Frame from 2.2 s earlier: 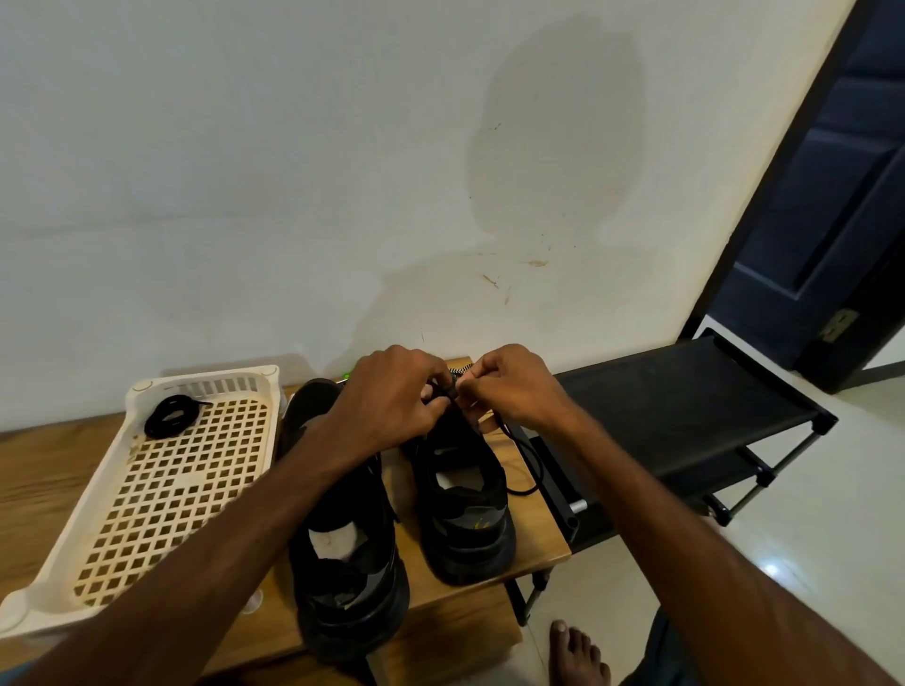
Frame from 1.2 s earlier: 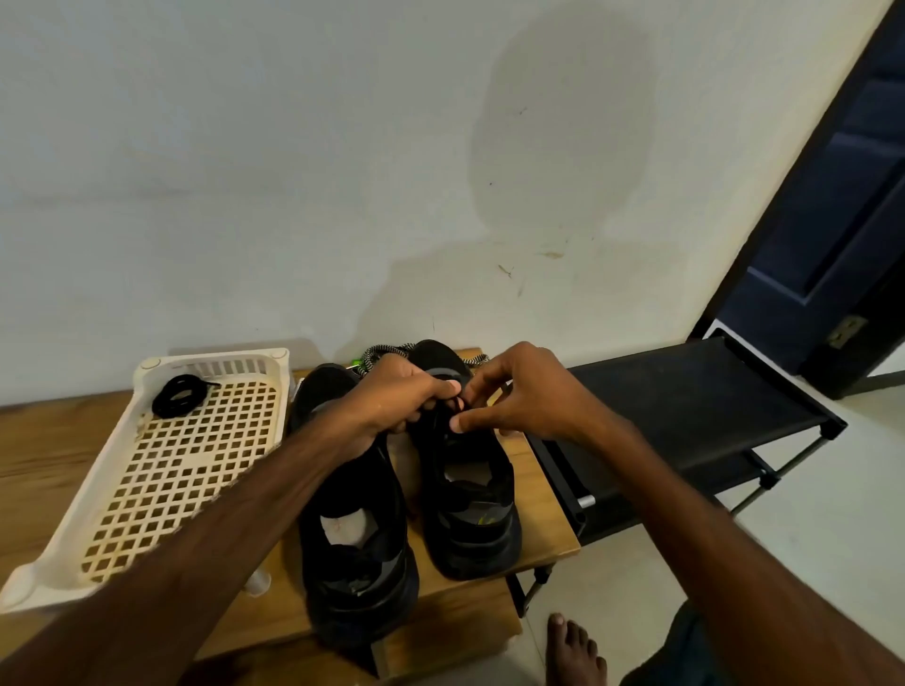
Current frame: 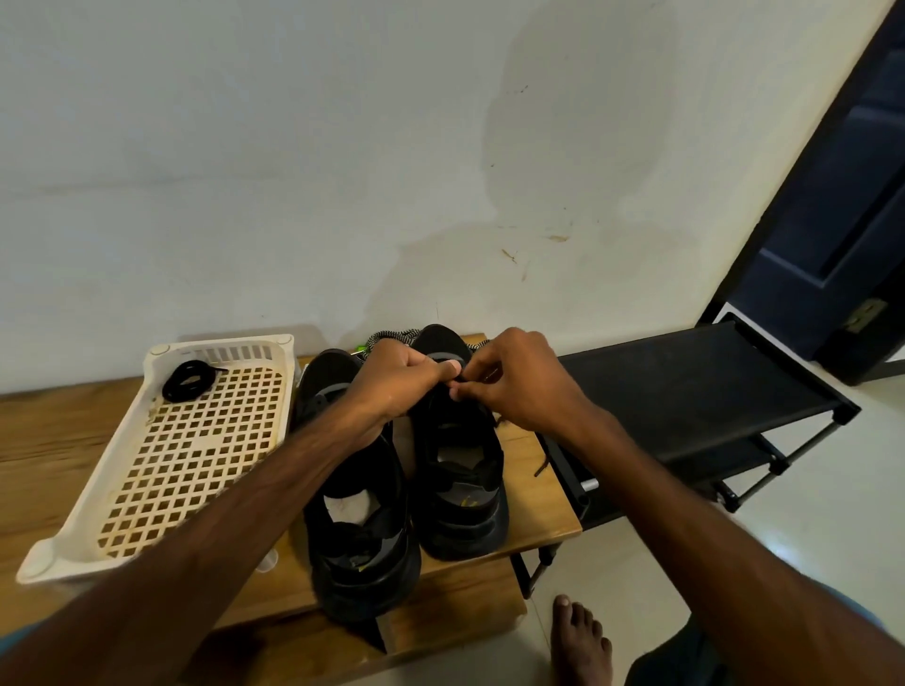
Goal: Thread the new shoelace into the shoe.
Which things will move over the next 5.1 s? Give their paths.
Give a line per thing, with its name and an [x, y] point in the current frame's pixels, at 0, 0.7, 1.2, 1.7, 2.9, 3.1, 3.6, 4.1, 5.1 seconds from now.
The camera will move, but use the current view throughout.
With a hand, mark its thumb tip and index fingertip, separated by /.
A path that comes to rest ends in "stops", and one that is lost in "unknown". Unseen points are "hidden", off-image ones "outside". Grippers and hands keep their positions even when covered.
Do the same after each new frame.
black shoelace: [460, 382] [478, 396] [465, 397] [448, 380] [457, 392] [447, 391] [452, 376] [444, 383] [452, 381]
left hand: [459, 361]/[455, 384] [438, 384]/[419, 384] [441, 385]/[430, 404] [462, 391]/[440, 380] [450, 387]/[435, 389] [446, 387]/[438, 385] [446, 376]/[449, 371] [431, 370]/[443, 372] [456, 383]/[444, 380]
right hand: [449, 389]/[455, 381] [498, 402]/[505, 403] [475, 398]/[476, 398] [451, 374]/[449, 386] [458, 387]/[463, 374] [446, 392]/[456, 381] [461, 366]/[460, 368] [456, 373]/[458, 377] [460, 376]/[457, 372]

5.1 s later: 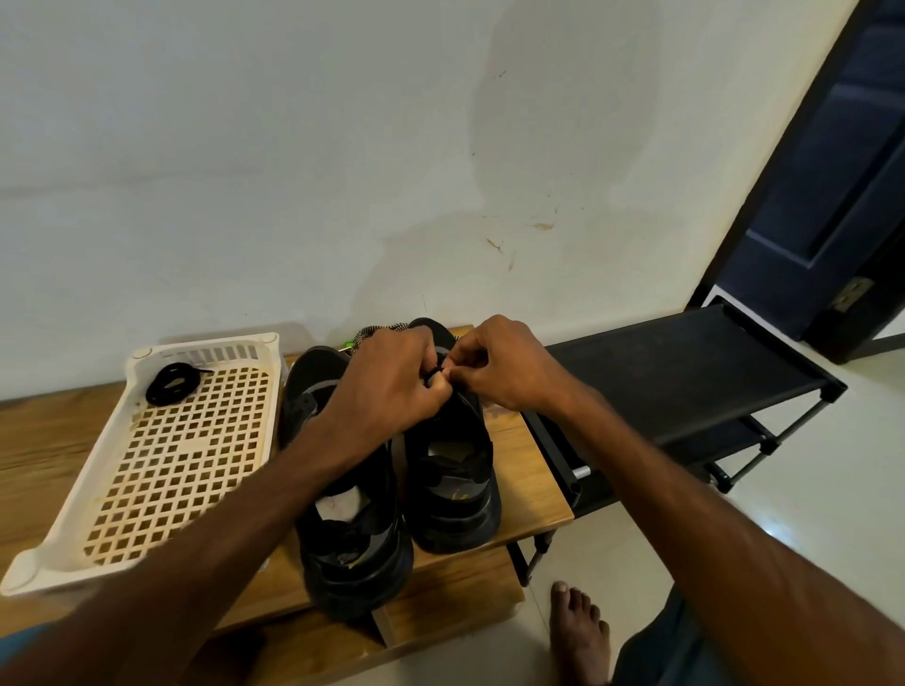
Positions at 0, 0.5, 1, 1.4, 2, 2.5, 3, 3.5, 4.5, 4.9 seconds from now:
left hand: [443, 376]/[431, 373] [452, 383]/[440, 369] [428, 373]/[440, 366] [434, 371]/[444, 367] [422, 358]/[425, 356] [415, 352]/[416, 355] [416, 349]/[418, 341] [423, 362]/[420, 360] [428, 369]/[430, 357] [424, 357]/[426, 349]
right hand: [447, 368]/[444, 364] [450, 375]/[451, 377] [459, 389]/[462, 392] [472, 411]/[474, 414] [460, 369]/[461, 376] [483, 414]/[480, 419] [457, 396]/[460, 393] [465, 407]/[472, 405] [462, 418]/[474, 419] [477, 428]/[487, 429]

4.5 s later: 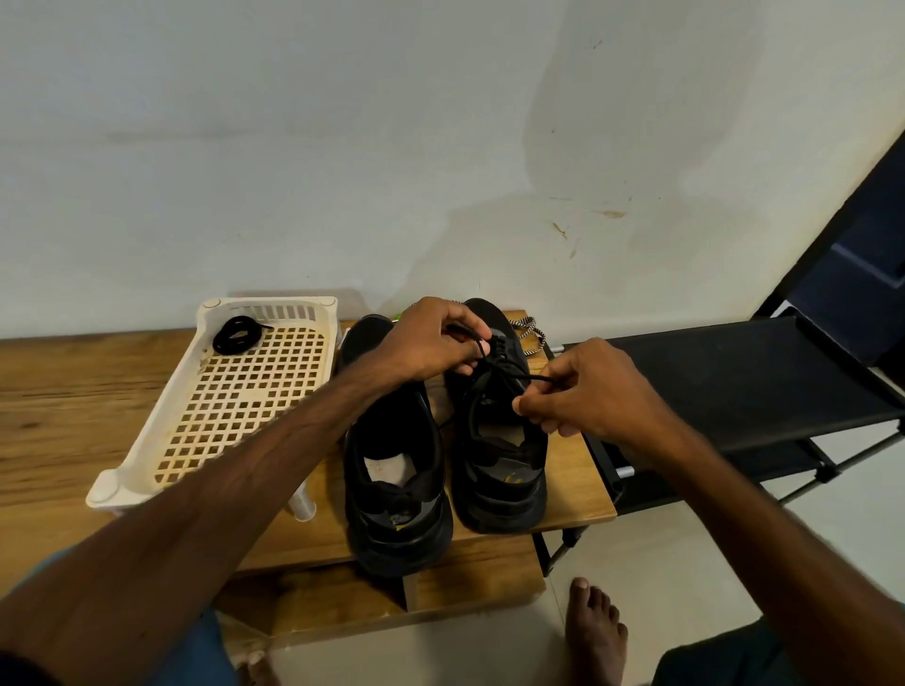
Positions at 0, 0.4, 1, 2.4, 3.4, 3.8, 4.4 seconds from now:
black shoelace: [498, 366] [500, 366] [497, 363] [496, 372] [497, 363] [490, 358] [491, 348]
left hand: [484, 348]/[487, 336] [481, 335]/[483, 328] [459, 331]/[476, 299] [480, 358]/[475, 354] [462, 371]/[471, 350] [455, 368]/[456, 361] [488, 327]/[482, 312]
right hand: [516, 401]/[528, 403] [531, 412]/[540, 415] [514, 400]/[528, 390] [521, 384]/[518, 385] [538, 361]/[539, 354] [511, 341]/[517, 336] [501, 325]/[505, 320]

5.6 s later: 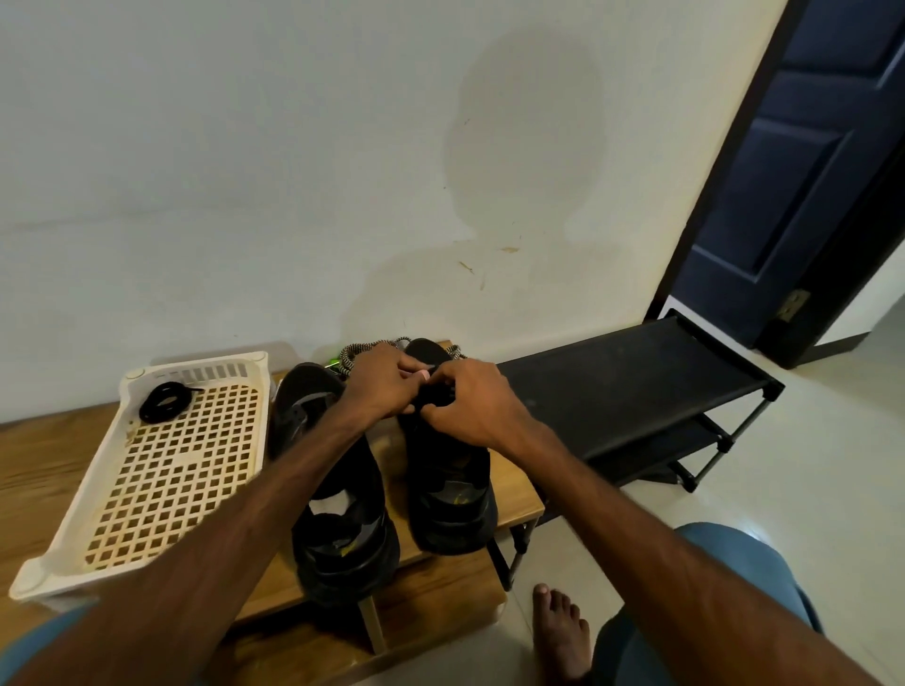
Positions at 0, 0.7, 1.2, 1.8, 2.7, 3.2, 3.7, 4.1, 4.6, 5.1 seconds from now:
black sneaker: [334, 491] [334, 489] [350, 485] [349, 481] [338, 465] stops
black shoelace: [165, 402] [165, 402] [165, 402] [165, 402] [229, 371] [266, 352] [358, 341] [389, 348] [277, 341] [320, 332]
left hand: [423, 375]/[429, 366] [318, 414]/[302, 400] [344, 413]/[338, 407] [328, 408]/[328, 404] [176, 411]/[173, 405] [245, 347]/[251, 340] [349, 329]/[345, 317] [343, 312]/[363, 339] [245, 287]/[274, 308] [198, 288]/[212, 298]
right hand: [418, 406]/[423, 384] [331, 446]/[340, 407] [366, 433]/[377, 422] [349, 421]/[358, 408] [301, 384]/[294, 388] [299, 360]/[297, 351] [369, 336]/[364, 327] [427, 322]/[421, 315] [424, 314]/[419, 310] [413, 295]/[414, 333]

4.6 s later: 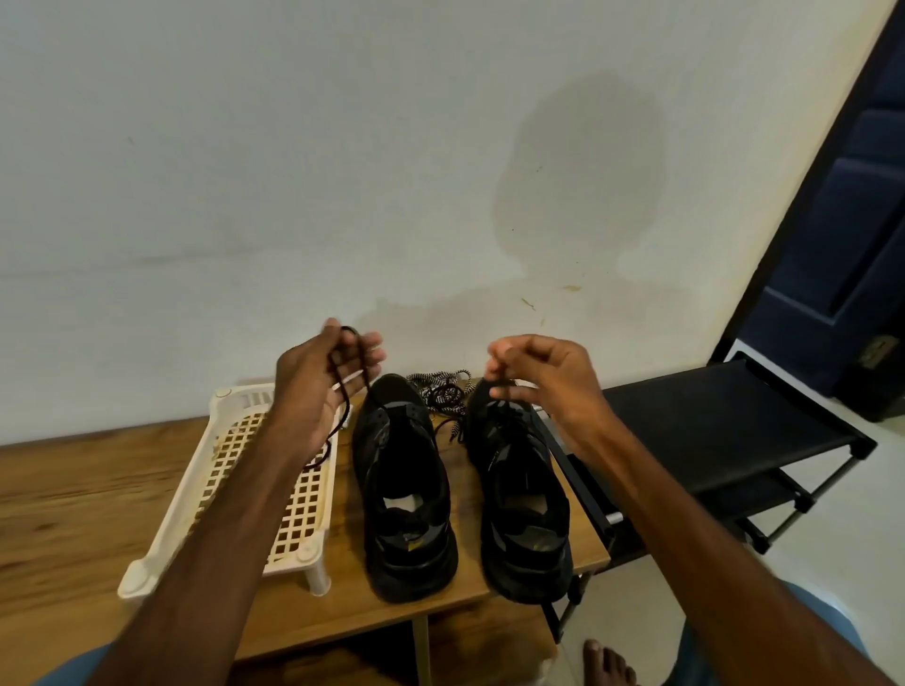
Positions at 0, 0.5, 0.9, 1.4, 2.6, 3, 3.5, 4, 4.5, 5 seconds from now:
black shoelace: [361, 371] [400, 365] [458, 372] [420, 399] [444, 382] [432, 310] [453, 445] [453, 433] [453, 437] [446, 440]
left hand: [337, 321]/[360, 341] [294, 319]/[306, 329] [464, 371]/[474, 392] [341, 347]/[356, 356] [433, 344]/[438, 356] [305, 305]/[306, 325] [404, 333]/[410, 351] [431, 360]/[440, 370] [402, 352]/[391, 362] [422, 354]/[410, 397]
right hand: [499, 352]/[493, 348] [493, 335]/[492, 370] [483, 339]/[484, 370] [515, 323]/[503, 336] [435, 365]/[425, 375] [553, 307]/[536, 322] [464, 357]/[495, 405] [462, 367]/[460, 384] [483, 357]/[494, 349] [417, 383]/[414, 366]

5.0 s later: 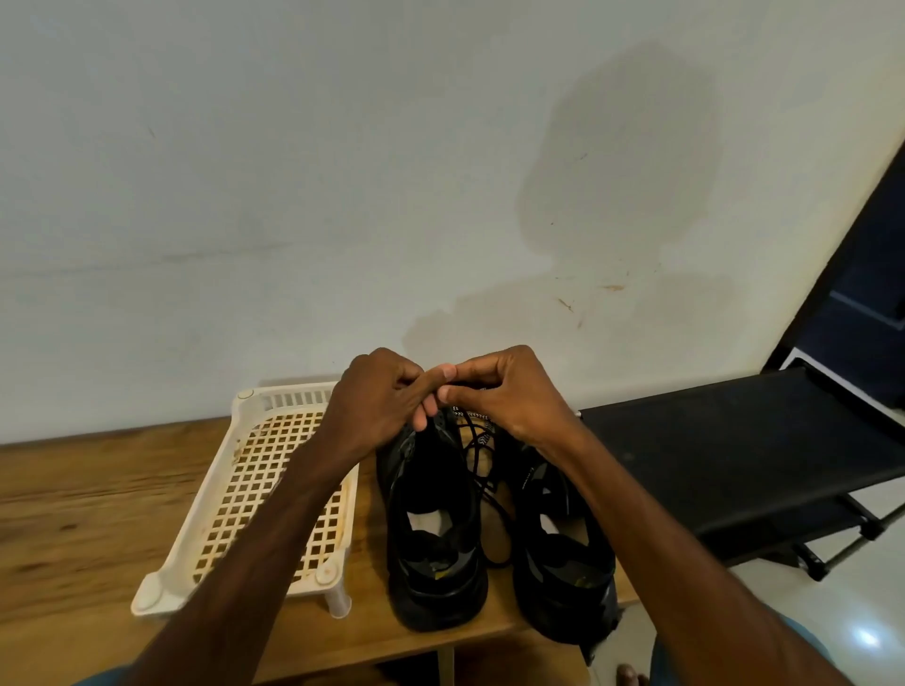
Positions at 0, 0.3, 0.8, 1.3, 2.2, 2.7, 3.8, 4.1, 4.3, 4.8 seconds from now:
black shoelace: [478, 460] [485, 472] [486, 482] [483, 491] [402, 420] [398, 421] [403, 423] [402, 423] [402, 423] [374, 406]
left hand: [452, 362]/[438, 407] [434, 438]/[413, 399] [411, 426]/[408, 430] [402, 426]/[401, 416] [397, 422]/[399, 409] [394, 426]/[400, 414] [372, 421]/[394, 421] [391, 419]/[395, 423] [390, 420]/[395, 423] [321, 354]/[329, 352]
right hand: [446, 392]/[443, 374] [455, 399]/[445, 401] [425, 407]/[420, 407] [417, 415]/[412, 421] [414, 419]/[409, 427] [410, 418]/[406, 426] [412, 424]/[405, 421] [418, 420]/[404, 416] [417, 418]/[405, 416] [420, 423]/[412, 418]

